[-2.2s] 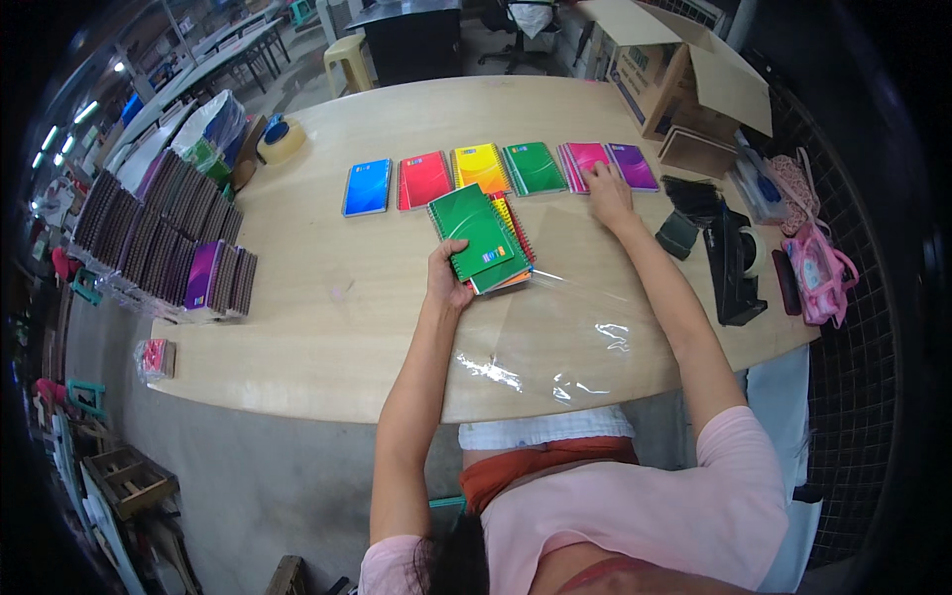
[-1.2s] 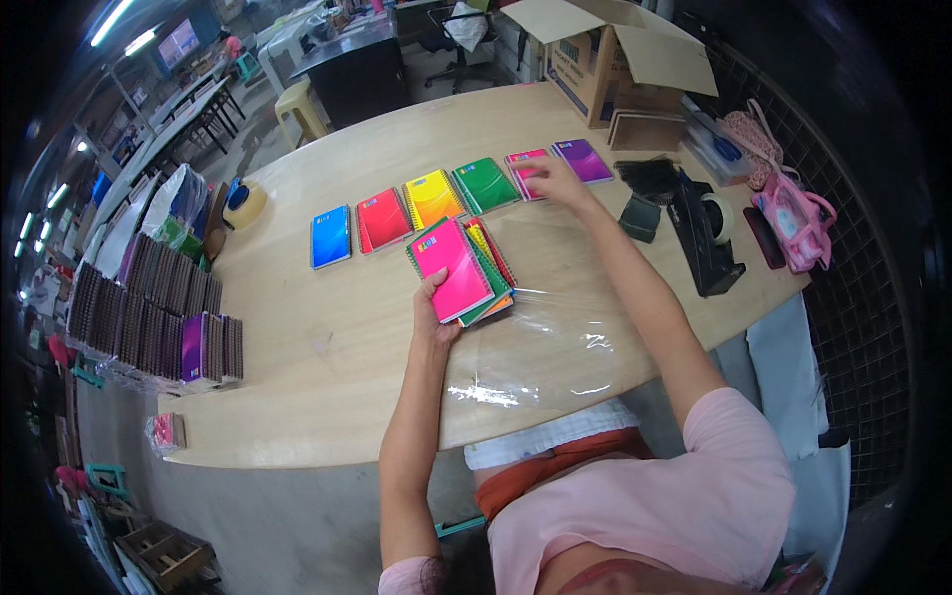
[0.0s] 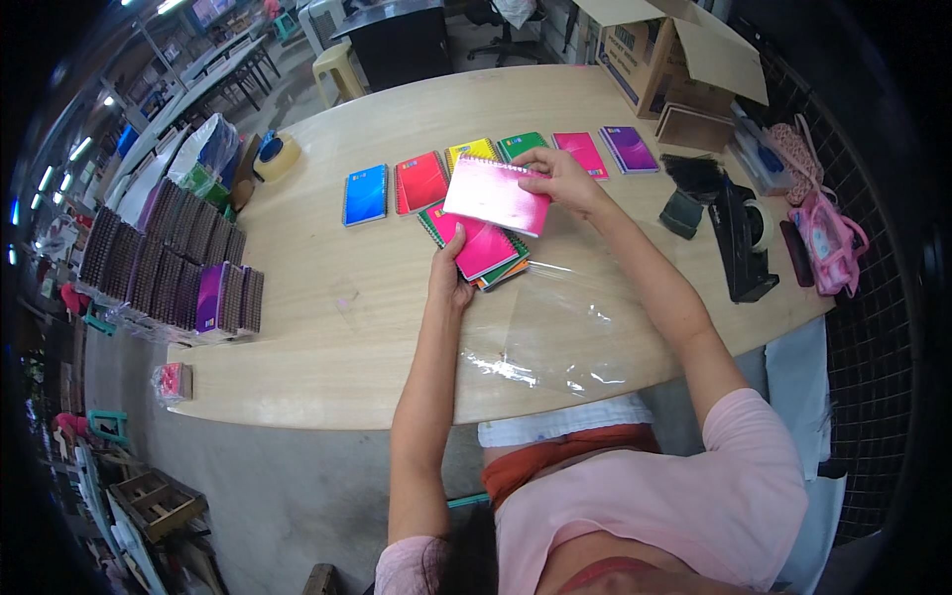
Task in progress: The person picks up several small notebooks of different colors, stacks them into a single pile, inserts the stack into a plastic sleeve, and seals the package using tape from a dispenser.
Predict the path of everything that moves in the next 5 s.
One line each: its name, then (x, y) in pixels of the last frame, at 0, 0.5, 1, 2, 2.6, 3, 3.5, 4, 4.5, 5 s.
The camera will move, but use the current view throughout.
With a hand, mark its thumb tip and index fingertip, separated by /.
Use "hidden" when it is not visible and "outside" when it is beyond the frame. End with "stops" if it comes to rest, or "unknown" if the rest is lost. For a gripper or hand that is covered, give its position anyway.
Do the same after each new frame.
stack of colorful spiral notebooks: (480, 250) (486, 241) (477, 237) (481, 351) (615, 387) (624, 306) (624, 309) (620, 314) (620, 321) (620, 324)
pink spiral notebook: (497, 195) (471, 237) (467, 233) (467, 351) hidden hidden hidden hidden hidden hidden
purple spiral notebook: (629, 149) (629, 149) (628, 151) (616, 128) hidden hidden hidden hidden hidden hidden
left hand: (461, 225)/(473, 220) (472, 232)/(485, 217) (463, 232)/(475, 216) (464, 354)/(470, 328) (577, 393)/(603, 372) (616, 347)/(573, 247) (630, 335)/(578, 272) (628, 343)/(569, 272) (625, 335)/(583, 282) (628, 350)/(588, 302)
right hand: (521, 181)/(513, 164) (519, 155)/(515, 141) (639, 147)/(660, 127) (640, 135)/(638, 130) (667, 312)/(597, 311) (624, 339)/(627, 260) (617, 345)/(634, 267) (607, 347)/(625, 285) (607, 334)/(627, 282) (615, 360)/(627, 291)

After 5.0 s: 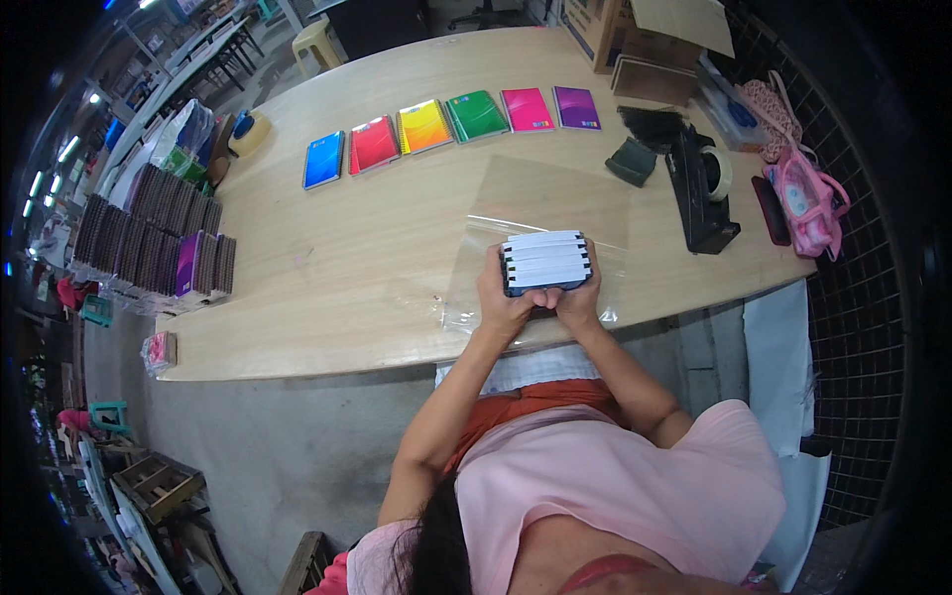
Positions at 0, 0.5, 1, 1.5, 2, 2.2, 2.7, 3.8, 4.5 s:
stack of colorful spiral notebooks: (544, 263) (588, 236) (526, 217) stops
clear plastic wrapping sheet: (544, 242) (544, 242) (544, 242) (544, 242) (544, 242) (544, 242) (544, 242) (524, 225) (534, 218)
left hand: (554, 289)/(520, 245) (501, 269)/(469, 197) (493, 273)/(442, 187) (478, 256)/(431, 191) (483, 288)/(478, 251) (486, 288)/(482, 248) (508, 309)/(493, 276) (527, 273)/(519, 266) (533, 263)/(526, 256)
right hand: (542, 301)/(564, 235) (602, 227)/(581, 190) (504, 225)/(498, 190) (520, 197)/(524, 156) (563, 247)/(587, 221) (562, 250)/(586, 225) (599, 237)/(609, 218) (576, 267)/(569, 251) (567, 303)/(550, 275)

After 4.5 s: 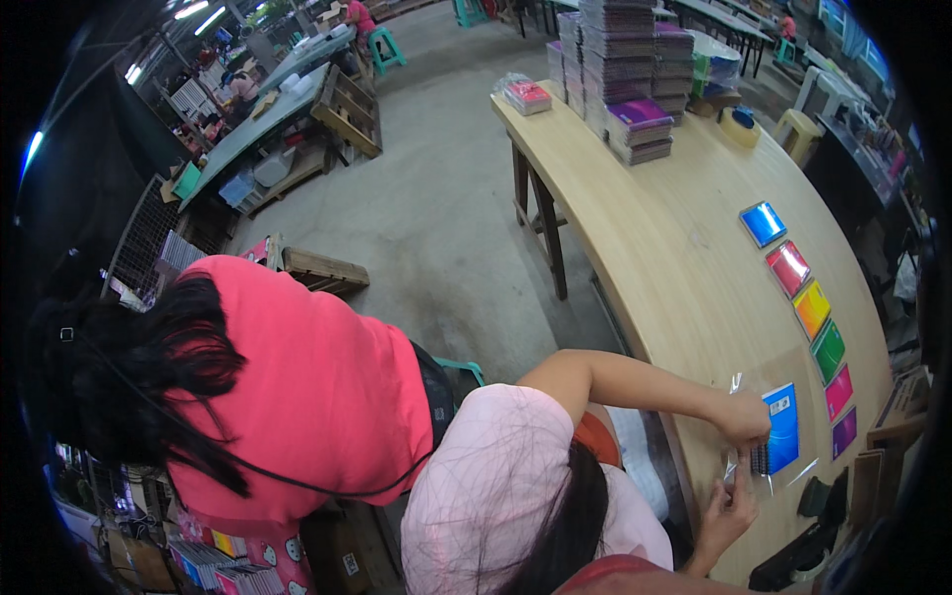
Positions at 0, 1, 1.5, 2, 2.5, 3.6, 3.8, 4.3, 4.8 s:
left hand: (743, 449)/(746, 441) (756, 427)/(757, 422) (755, 431)/(759, 430) (768, 389)/(777, 367) (765, 386)/(774, 373) (728, 471)/(771, 455) (724, 473)/(770, 454) unknown
right hand: (721, 489)/(739, 467) (676, 465)/(706, 449) (742, 481)/(771, 466) (766, 483)/(769, 481) (772, 481)/(773, 482) (794, 404)/(777, 430) (792, 402)/(775, 430) (804, 417)/(803, 418) (812, 421)/(815, 416)

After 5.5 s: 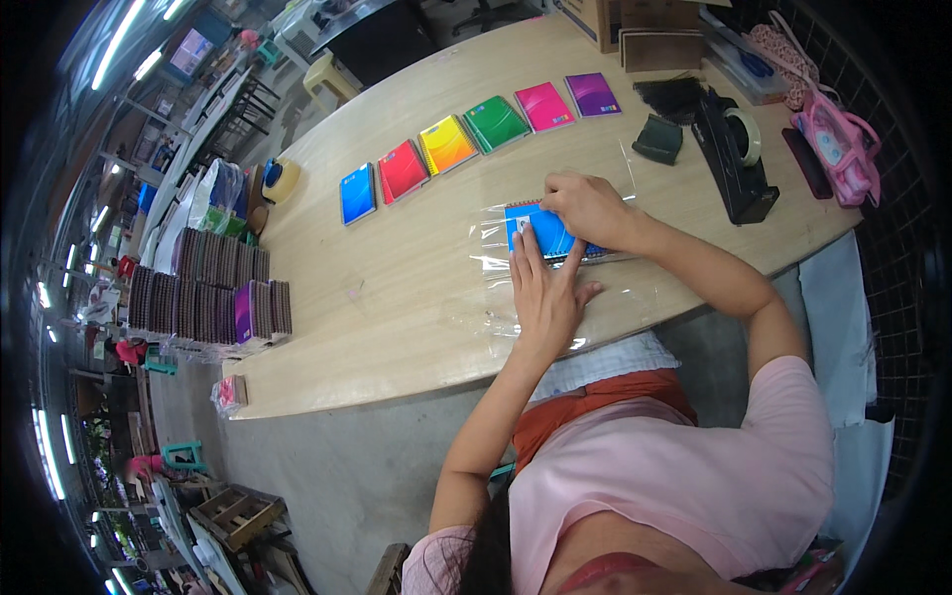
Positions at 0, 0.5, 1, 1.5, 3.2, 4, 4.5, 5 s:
left hand: (595, 286)/(582, 233) (573, 258)/(558, 222) (572, 249)/(552, 209) (573, 266)/(572, 229) (562, 274)/(563, 251) (553, 255)/(552, 219) (552, 253)/(553, 218) (542, 252)/(549, 218)
right hand: (559, 212)/(552, 209) (557, 226)/(557, 224) (553, 221)/(552, 216) (568, 210)/(560, 208) (566, 255)/(556, 222) (576, 255)/(571, 226) (646, 227)/(640, 227) (765, 168)/(765, 177)

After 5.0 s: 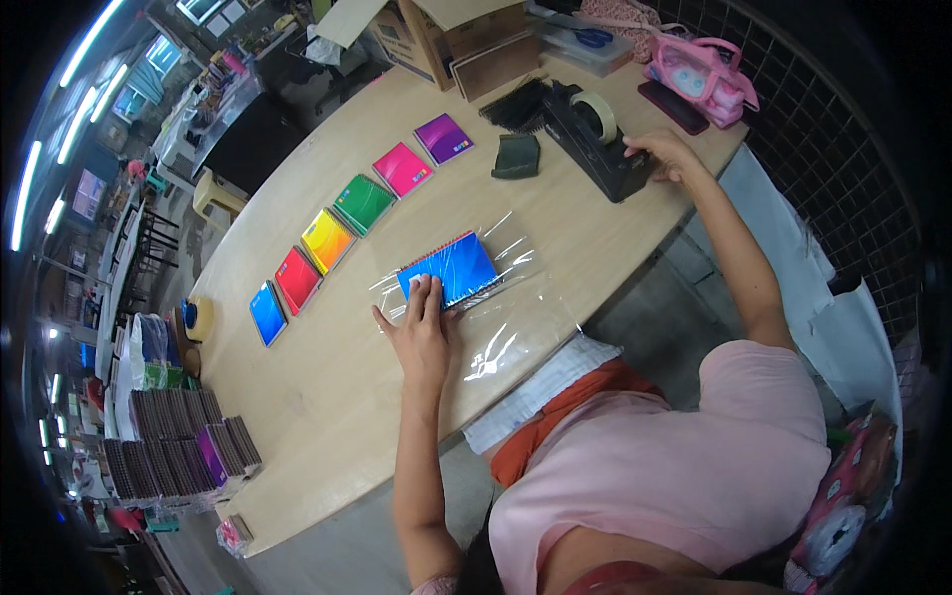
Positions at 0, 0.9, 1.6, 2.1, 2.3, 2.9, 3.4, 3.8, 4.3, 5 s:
stack of colorful spiral notebooks: (448, 272) (448, 272) (454, 267) (451, 268) (447, 272) (454, 268) (462, 279) (446, 302) stops
clear plastic wrapping sheet: (452, 272) (450, 278) (453, 271) (451, 270) (448, 272) (453, 270) (455, 273) (445, 300) stops
piece of clear tape: (625, 144) (441, 265) hidden hidden hidden hidden hidden hidden hidden hidden
left hand: (444, 310)/(436, 277) (452, 308)/(438, 277) (459, 302)/(447, 264) (464, 303)/(451, 264) (445, 312)/(419, 272) (470, 282)/(461, 276) (505, 302)/(413, 311) (473, 308)/(425, 297) (477, 327)/(443, 291) (479, 353)/(458, 289)
right hand: (629, 134)/(632, 142) (437, 263)/(431, 201) (479, 265)/(459, 205) (510, 319)/(469, 260) (510, 316)/(471, 259) (447, 265)/(446, 235) (472, 302)/(460, 237) (483, 289)/(459, 254) (434, 212)/(426, 186) (477, 242)/(463, 245)

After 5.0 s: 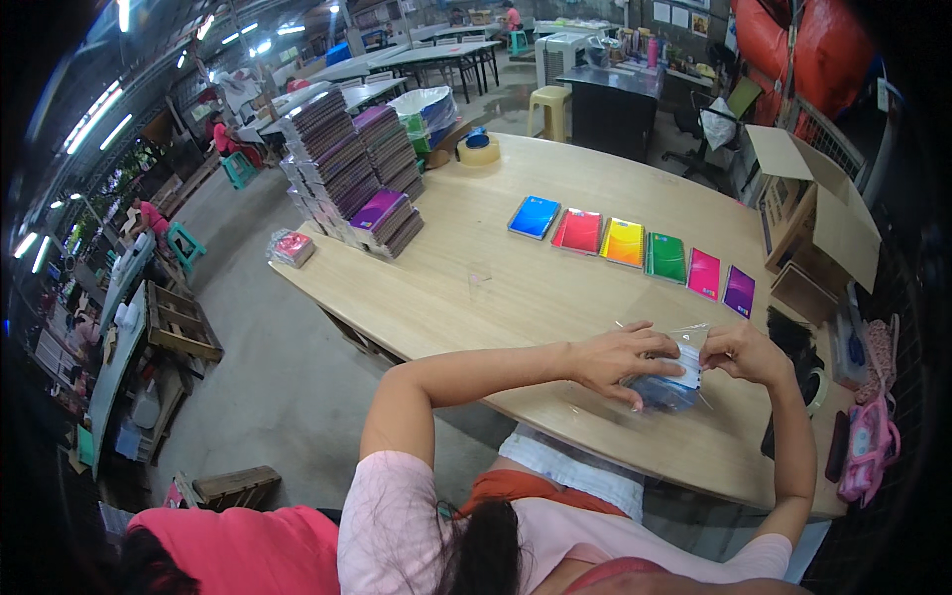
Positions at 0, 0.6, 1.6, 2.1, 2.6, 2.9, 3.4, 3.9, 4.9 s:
stack of colorful spiral notebooks: (666, 375) (666, 375) (671, 370) (665, 373) (671, 369) (673, 372) (671, 370) (668, 370) (691, 368)
clear plastic wrapping sheet: (669, 367) (669, 371) (673, 369) (665, 372) (672, 368) (674, 371) (672, 369) (669, 369) (693, 366)
piece of clear tape: hidden hidden hidden hidden (813, 392) (804, 429) (771, 431) (687, 345) hidden
left hand: (639, 415)/(680, 374) (623, 416)/(673, 387) (628, 414)/(672, 383) (639, 407)/(664, 370) (631, 413)/(661, 369) (630, 411)/(661, 368) (634, 407)/(662, 366) (630, 411)/(664, 371) (702, 292)/(713, 254)
right hand: (711, 367)/(707, 359) (694, 371)/(693, 360) (665, 368)/(678, 292) (663, 344)/(678, 294) (809, 394)/(812, 394) (806, 430)/(800, 437) (768, 428)/(770, 417) (686, 347)/(719, 273) (714, 375)/(733, 358)

